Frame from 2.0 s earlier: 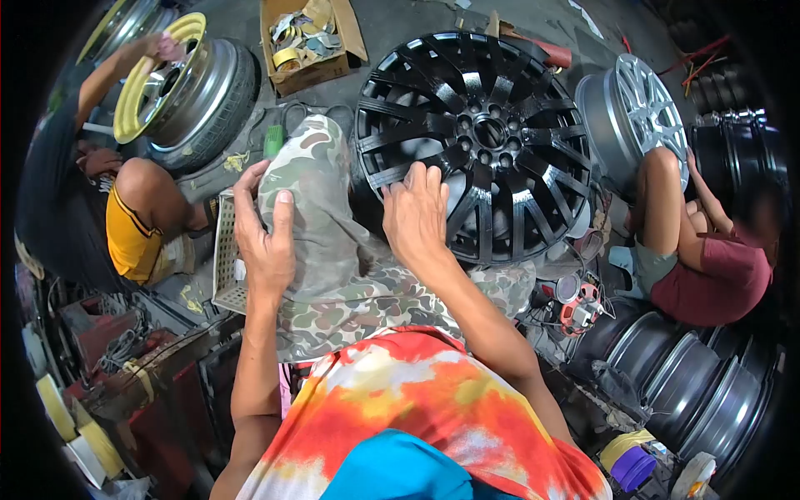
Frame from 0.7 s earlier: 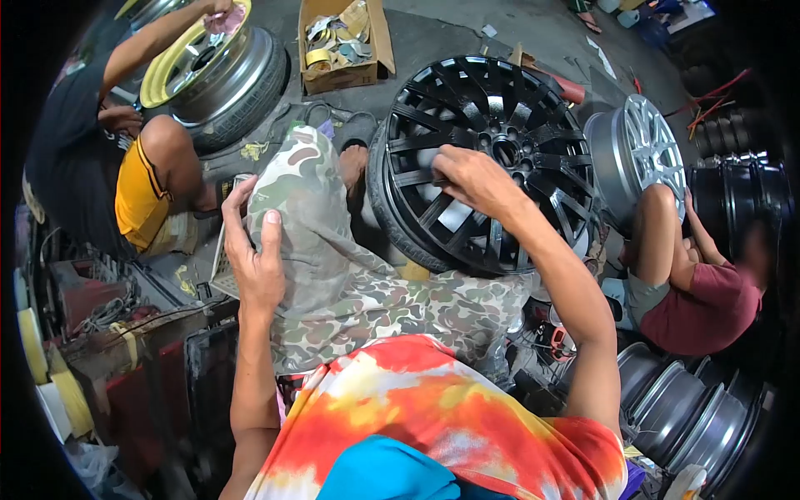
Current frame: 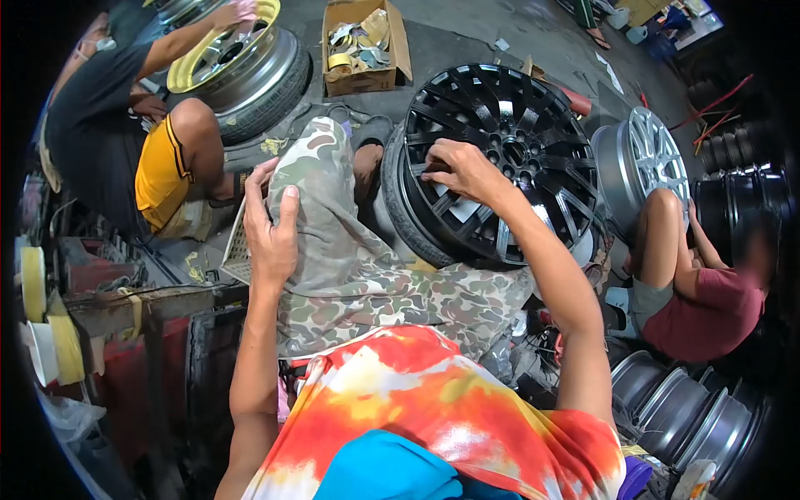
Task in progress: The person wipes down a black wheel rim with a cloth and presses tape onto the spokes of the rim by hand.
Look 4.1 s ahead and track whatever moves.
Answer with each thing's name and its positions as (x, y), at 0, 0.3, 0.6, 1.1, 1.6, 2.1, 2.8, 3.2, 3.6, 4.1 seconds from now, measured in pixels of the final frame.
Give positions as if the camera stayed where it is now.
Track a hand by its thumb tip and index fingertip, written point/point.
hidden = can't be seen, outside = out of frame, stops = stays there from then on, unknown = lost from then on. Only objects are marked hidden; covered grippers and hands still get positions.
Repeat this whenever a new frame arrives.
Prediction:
left hand: (288, 184)/(273, 159) (291, 182)/(276, 158) (293, 174)/(279, 152) (283, 174)/(272, 153) (280, 161)/(289, 150) (310, 222)/(312, 216) (280, 210)/(272, 211) (280, 187)/(271, 200) (291, 212)/(276, 205) (266, 196)/(266, 206)
right hand: (428, 175)/(434, 160) (463, 175)/(462, 163) (454, 197)/(453, 191) (446, 204)/(442, 199) (436, 197)/(433, 192) (463, 182)/(455, 180) (543, 225)/(541, 221) (542, 223)/(540, 218) stops

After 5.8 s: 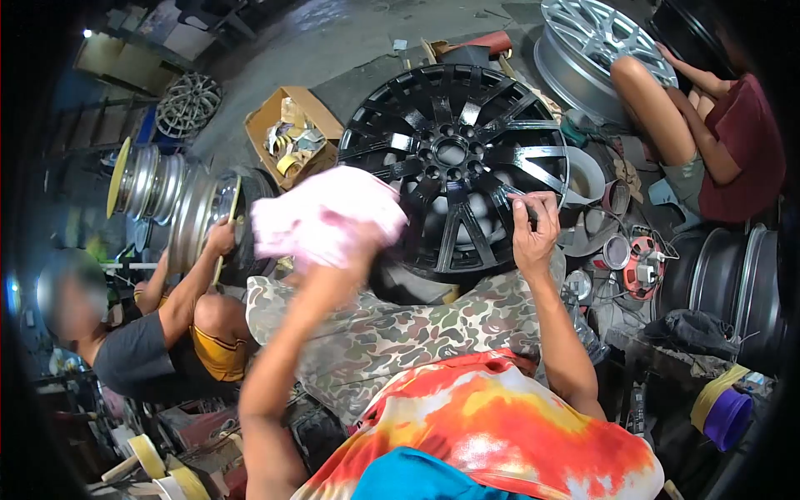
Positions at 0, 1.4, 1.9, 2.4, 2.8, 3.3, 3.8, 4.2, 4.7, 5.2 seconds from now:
pink cloth: (328, 215) (372, 241) (369, 235) (379, 233) (374, 247) (278, 242) (395, 244) (392, 236) (394, 215) (408, 225)
small gray sandpaper piece: (516, 199) (509, 202) (505, 201) (504, 203) (502, 203) (505, 205) (511, 194) (508, 200) (503, 201) (500, 201)
left hand: (362, 239)/(359, 217) (386, 266)/(393, 252) (384, 266)/(395, 247) (390, 275)/(395, 261) (354, 280)/(360, 266) (212, 235)/(219, 217) (437, 289)/(427, 257) (428, 283)/(427, 249) (410, 241)/(435, 219) (438, 276)/(440, 240)
right hand: (519, 198)/(516, 194) (510, 203)/(509, 199) (505, 202)/(504, 200) (504, 204)/(503, 202) (502, 207)/(501, 205) (506, 205)/(503, 202) (512, 193)/(509, 190) (511, 198)/(507, 195) (504, 201)/(503, 198) (502, 203)/(501, 201)

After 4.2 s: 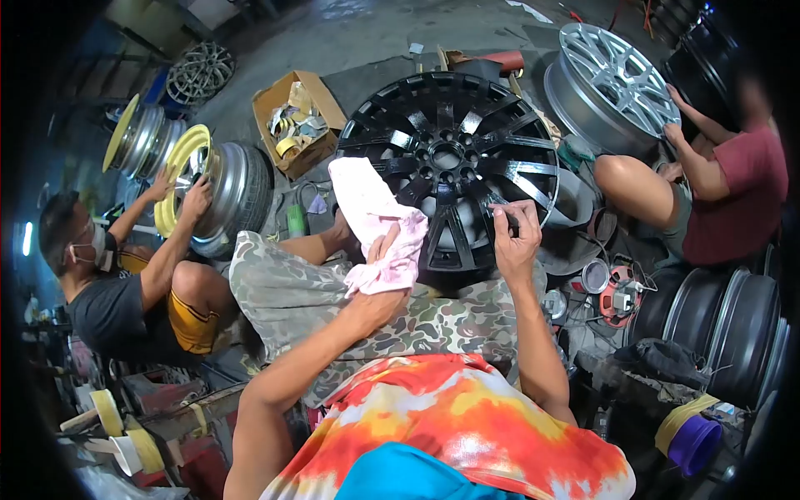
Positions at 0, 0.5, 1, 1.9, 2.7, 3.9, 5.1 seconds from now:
pink cloth: (381, 227) (386, 207) (398, 219) (420, 258) (317, 228) (363, 106) (321, 147)
left hand: (409, 278)/(412, 244) (397, 234)/(425, 217) (420, 272)/(426, 237) (430, 298)/(423, 292) (293, 211)/(319, 200) (374, 104)/(366, 115) (313, 104)/(310, 126)
right hand: (500, 206)/(497, 203) (493, 208)/(493, 206) (491, 210)/(491, 208) (511, 204)/(506, 200) (454, 269)/(453, 258) (559, 237)/(545, 243) (537, 226)/(536, 215)

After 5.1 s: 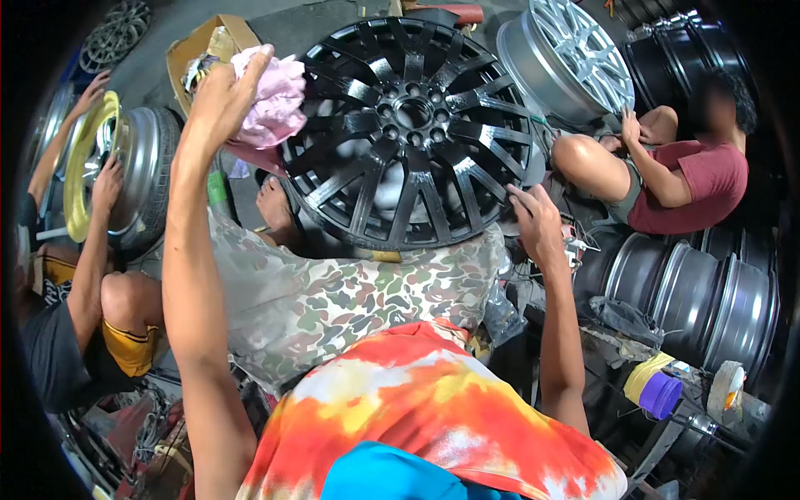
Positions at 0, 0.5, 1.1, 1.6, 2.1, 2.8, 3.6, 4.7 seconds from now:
pink cloth: (269, 102) (296, 81) (275, 92) (300, 84) (293, 93) (281, 108) (367, 169) (459, 208)
left hand: (268, 43)/(254, 74) (300, 21)/(294, 40) (280, 29)/(278, 47) (312, 28)/(289, 55) (300, 35)/(280, 62) (297, 41)/(275, 70) (413, 142)/(383, 158) (482, 233)/(495, 211)
right hand: (515, 199)/(513, 187) (491, 215)/(488, 206) (500, 222)/(493, 206) (506, 227)/(501, 207) (500, 228)/(493, 217) (495, 212)/(489, 204) (502, 219)/(503, 210) (516, 270)/(515, 262)

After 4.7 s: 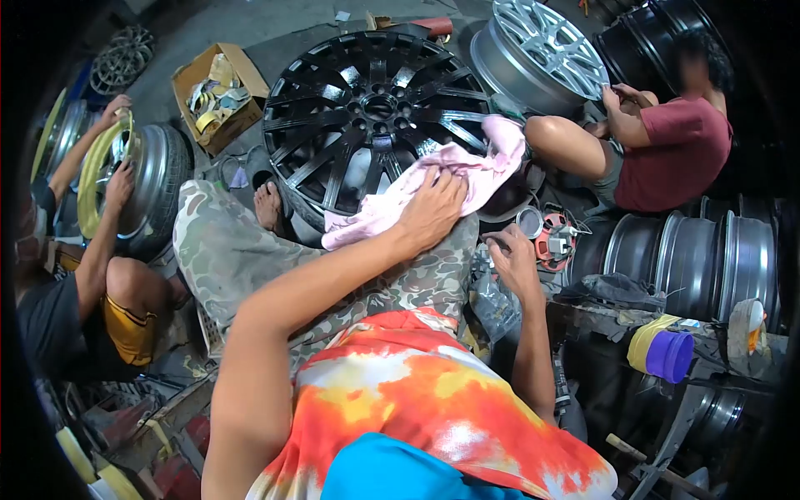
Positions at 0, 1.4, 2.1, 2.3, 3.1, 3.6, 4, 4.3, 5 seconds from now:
pink cloth: (425, 185) (414, 272) (298, 237) (286, 235) (272, 231) (306, 226) (263, 211) (257, 216) (246, 195)
left hand: (450, 207)/(459, 184) (426, 332)/(412, 315) (335, 250)/(336, 238) (315, 254)/(319, 239) (302, 258)/(308, 260) (280, 215)/(283, 216) (289, 232)/(292, 232) (289, 238)/(292, 236) (242, 165)/(244, 163)
right hand: (490, 240)/(488, 235) (503, 234)/(501, 228) (331, 175)/(322, 161) (301, 176)/(293, 163) (290, 168)/(296, 172) (289, 169)/(293, 170) (270, 148)/(269, 141) (268, 151)/(271, 148) (271, 145)/(278, 146)

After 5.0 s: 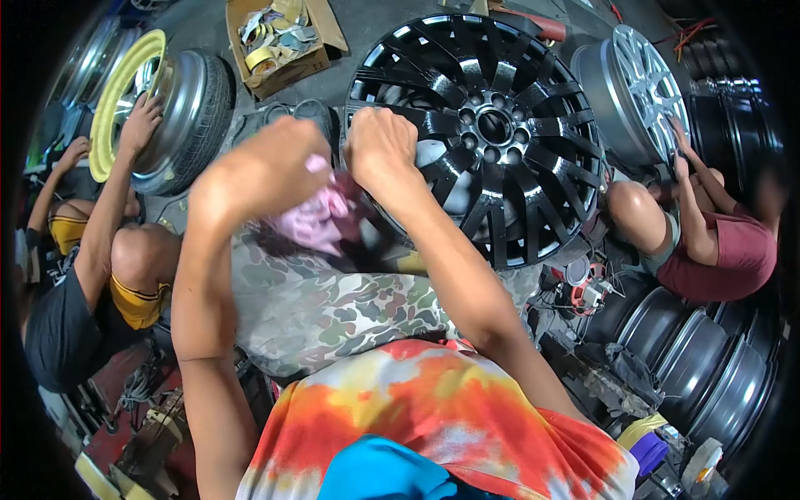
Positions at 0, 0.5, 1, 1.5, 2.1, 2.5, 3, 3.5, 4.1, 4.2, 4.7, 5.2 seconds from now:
pink cloth: (319, 212) (348, 142) (349, 117) (359, 147) (385, 185) (407, 207) (442, 206) (403, 172) (447, 227) (449, 226) (449, 225) (477, 231)
small gray sandpaper piece: hidden hidden (445, 120) (494, 172) (502, 169) (510, 172) (517, 171) (515, 170) (519, 171) (533, 183) (577, 287) (573, 278)
left hand: (319, 170)/(320, 162) (354, 151)/(372, 131) (356, 157)/(373, 141) (385, 145)/(388, 143) (387, 257)/(398, 242) (415, 274)/(424, 260) (438, 276)/(437, 267) (380, 205)/(381, 198) (434, 293)/(444, 282) (436, 294)/(443, 283) (441, 292)/(448, 279) (479, 291)/(483, 280)
right hand: (356, 138)/(365, 140) (410, 128)/(409, 124) (467, 129)/(446, 112) (495, 181)/(493, 161) (503, 176)/(503, 161) (510, 176)/(509, 160) (517, 175)/(516, 159) (515, 175)/(514, 159) (519, 177)/(521, 161) (531, 188)/(534, 171) (572, 285)/(574, 277) (571, 276)/(576, 266)

